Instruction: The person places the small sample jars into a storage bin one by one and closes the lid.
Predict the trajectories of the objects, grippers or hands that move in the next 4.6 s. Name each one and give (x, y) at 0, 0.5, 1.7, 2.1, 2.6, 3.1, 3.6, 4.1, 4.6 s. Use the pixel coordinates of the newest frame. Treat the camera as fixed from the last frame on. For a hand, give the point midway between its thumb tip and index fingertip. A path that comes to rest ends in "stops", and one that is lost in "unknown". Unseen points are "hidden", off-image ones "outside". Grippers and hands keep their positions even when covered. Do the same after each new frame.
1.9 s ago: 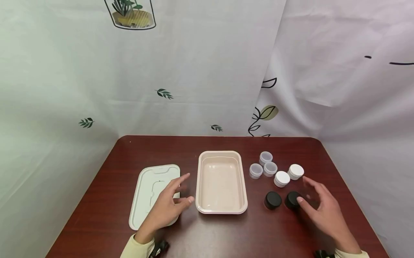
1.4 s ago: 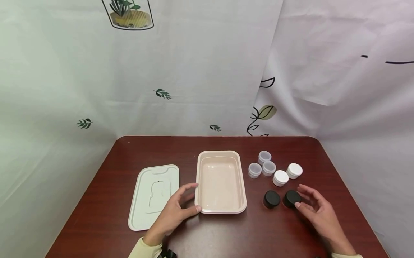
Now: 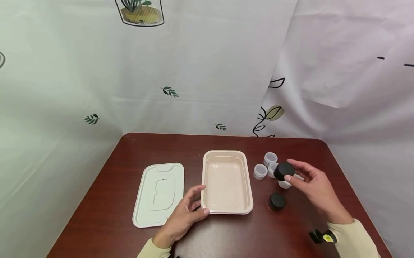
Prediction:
small black jar: (284, 171) (239, 156) (215, 169) stops
right hand: (286, 170) (238, 156) (213, 169) (213, 169) (217, 162) (254, 166) (282, 195) (277, 205) (276, 197)

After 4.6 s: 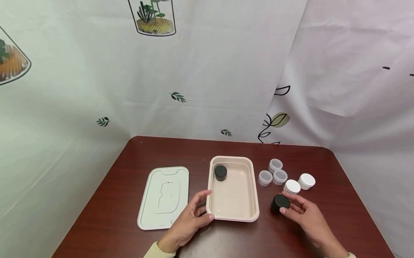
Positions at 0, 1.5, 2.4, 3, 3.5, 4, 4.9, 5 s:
small black jar: (280, 204) (222, 178) (217, 186) stops
right hand: (280, 202) (220, 177) (217, 187) (224, 175) (280, 162) (314, 173) (307, 181) (309, 179)

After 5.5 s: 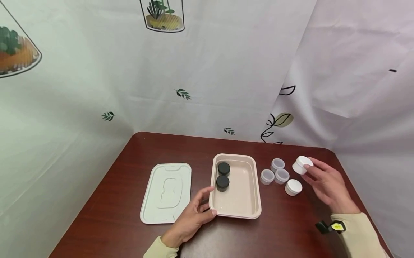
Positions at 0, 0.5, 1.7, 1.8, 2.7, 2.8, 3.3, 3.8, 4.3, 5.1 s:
small white jar: (302, 165) (265, 160) (220, 195) stops
right hand: (306, 163) (267, 158) (218, 196) (218, 196) (221, 190) (224, 187) (266, 163) (304, 173) (296, 186) (299, 182)

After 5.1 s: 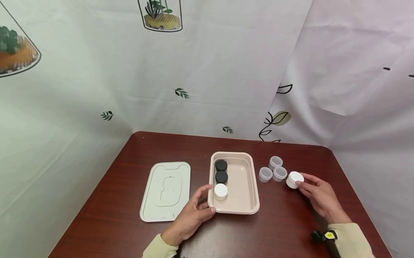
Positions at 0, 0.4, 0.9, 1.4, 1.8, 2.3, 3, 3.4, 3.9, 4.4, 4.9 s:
small white jar: (295, 180) (291, 169) (256, 174) (230, 194) (224, 199) (221, 200) stops
right hand: (297, 179) (293, 169) (257, 174) (228, 195) (222, 202) (220, 205) (217, 203) (218, 202) (240, 172) (284, 156) (284, 171)

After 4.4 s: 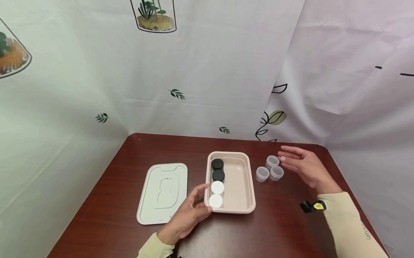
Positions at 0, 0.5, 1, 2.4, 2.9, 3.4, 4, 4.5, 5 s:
small translucent jar: (276, 173) (276, 173) (276, 173) (240, 156) (230, 160) (228, 163) (229, 166) stops
right hand: (280, 155) (280, 170) (277, 173) (239, 155) (230, 159) (229, 163) (230, 166) (230, 166) (235, 154)

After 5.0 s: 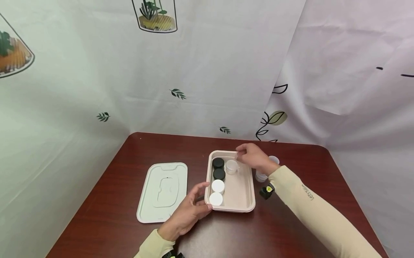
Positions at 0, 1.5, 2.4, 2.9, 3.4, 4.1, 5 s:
small translucent jar: (274, 161) (272, 163) (271, 156) (253, 156) (237, 167) (230, 175) (231, 177)
right hand: (235, 154) (273, 160) (272, 153) (253, 155) (235, 165) (229, 176) (231, 176)

